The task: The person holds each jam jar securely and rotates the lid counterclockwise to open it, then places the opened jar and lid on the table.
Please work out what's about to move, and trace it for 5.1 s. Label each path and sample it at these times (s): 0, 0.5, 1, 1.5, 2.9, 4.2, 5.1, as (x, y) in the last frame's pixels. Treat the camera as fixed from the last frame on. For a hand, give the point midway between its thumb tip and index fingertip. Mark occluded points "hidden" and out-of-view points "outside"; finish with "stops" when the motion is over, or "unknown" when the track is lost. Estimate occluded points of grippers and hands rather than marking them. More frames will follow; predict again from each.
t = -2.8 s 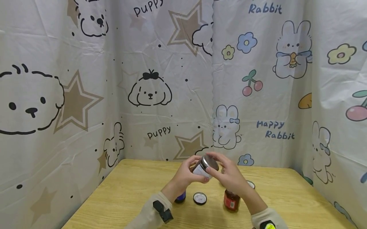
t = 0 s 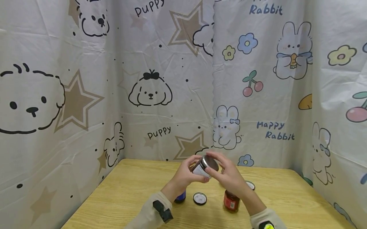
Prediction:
silver metal jar lid: (210, 163) (210, 165) (210, 163) (210, 166) (211, 162) (216, 159) (219, 157)
right hand: (205, 159) (205, 163) (204, 162) (204, 164) (208, 157) (212, 157) (219, 157)

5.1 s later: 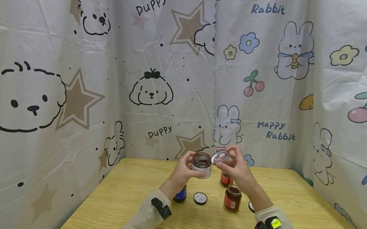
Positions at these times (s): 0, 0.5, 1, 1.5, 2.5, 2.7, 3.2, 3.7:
jam jar with white label: (201, 165) (200, 164) (196, 160) (186, 153) (180, 169) stops
silver metal jar lid: (220, 157) (219, 160) (215, 160) (207, 154) (201, 175) (201, 177) stops
left hand: (202, 164) (201, 162) (197, 158) (188, 151) (181, 165) (182, 167) stops
right hand: (220, 157) (217, 158) (209, 155) (202, 149) (199, 169) (199, 172) stops

